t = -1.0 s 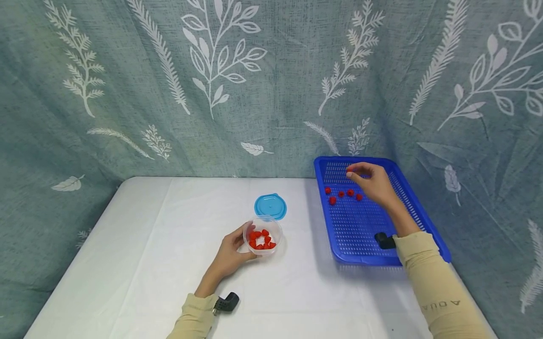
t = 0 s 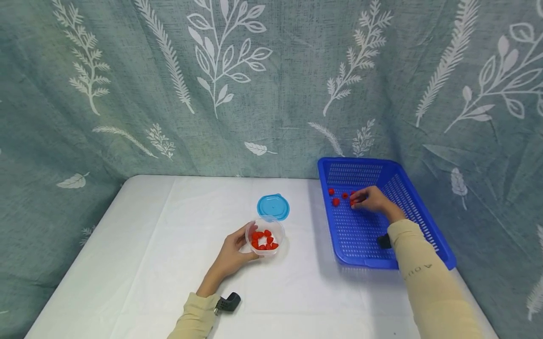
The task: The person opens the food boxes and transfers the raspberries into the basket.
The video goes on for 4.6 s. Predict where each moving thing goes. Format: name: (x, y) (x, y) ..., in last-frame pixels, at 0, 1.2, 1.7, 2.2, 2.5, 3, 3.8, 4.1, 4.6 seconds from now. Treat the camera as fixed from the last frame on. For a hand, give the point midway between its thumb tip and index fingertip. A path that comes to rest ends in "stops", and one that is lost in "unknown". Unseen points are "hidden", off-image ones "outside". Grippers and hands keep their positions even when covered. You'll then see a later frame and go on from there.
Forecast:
right hand: (355, 202) (345, 179) (304, 205) (274, 237) (269, 239) (268, 243) (269, 243) (269, 243) (272, 237)

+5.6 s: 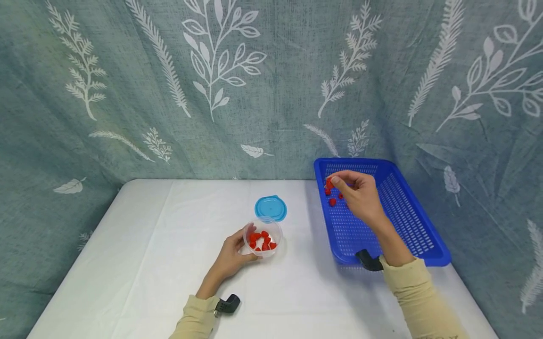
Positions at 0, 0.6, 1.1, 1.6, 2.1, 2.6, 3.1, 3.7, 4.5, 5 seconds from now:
red raspberry: (329, 183) (356, 170) (365, 184) (369, 195) (364, 200) stops
right hand: (334, 179) (357, 167) (365, 184) (369, 196) (366, 201) (364, 188) (331, 183) (277, 233) (269, 244) (269, 246)

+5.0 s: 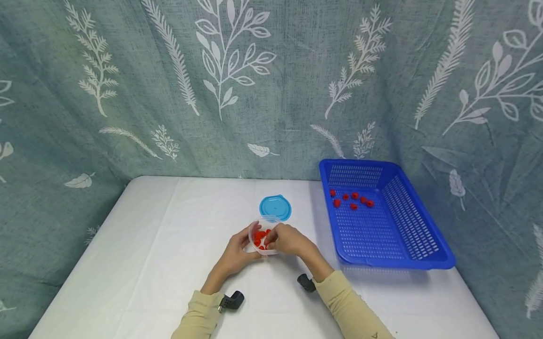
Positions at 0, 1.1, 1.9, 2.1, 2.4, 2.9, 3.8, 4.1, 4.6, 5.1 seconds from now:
red raspberry: hidden (271, 239) (271, 236) (273, 236) (273, 234) (286, 221) (338, 166) (341, 166) (345, 181) (342, 190)
right hand: (274, 244) (273, 240) (274, 236) (275, 237) (277, 235) (288, 222) (337, 168) (342, 168) (345, 183) (344, 191)

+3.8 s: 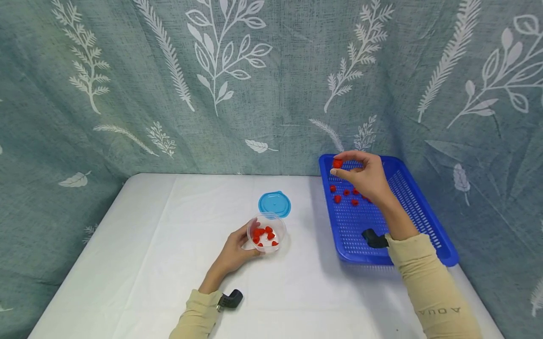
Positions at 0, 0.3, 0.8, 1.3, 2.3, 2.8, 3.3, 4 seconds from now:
red raspberry: (337, 163) (341, 163) (345, 177) (343, 186) stops
right hand: (337, 165) (342, 164) (346, 178) (345, 187) (344, 180) (326, 166) (286, 202) (274, 232)

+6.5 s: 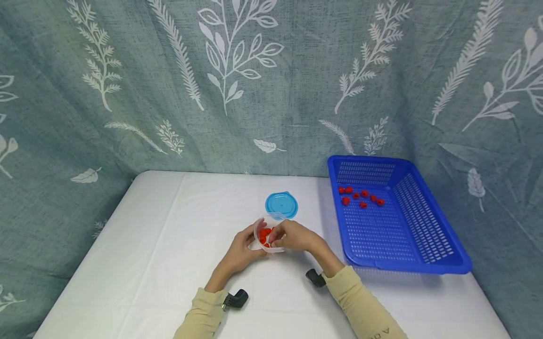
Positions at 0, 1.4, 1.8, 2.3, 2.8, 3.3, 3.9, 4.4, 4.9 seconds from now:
red raspberry: (271, 239) (279, 235) (283, 233) (312, 204) (357, 161) (362, 173) (358, 187) stops
right hand: (279, 242) (284, 234) (287, 232) (316, 204) (359, 162) (363, 172) (359, 187) (359, 187) (353, 168)

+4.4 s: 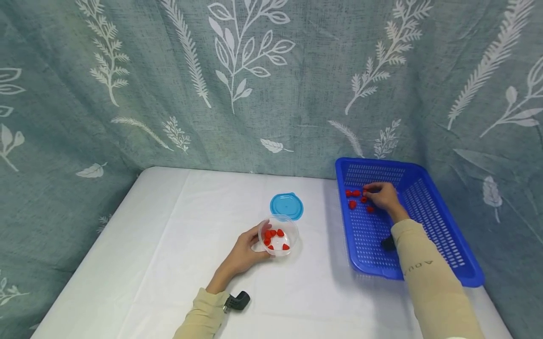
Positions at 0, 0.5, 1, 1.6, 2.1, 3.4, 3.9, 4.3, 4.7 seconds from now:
red raspberry: (285, 247) (285, 247) (285, 247) (285, 247) hidden (281, 239) (283, 235) (290, 228) (308, 216)
right hand: (368, 191) (362, 171) (315, 193) (285, 238) (287, 244) (284, 244) (284, 238) (293, 229) (311, 215)

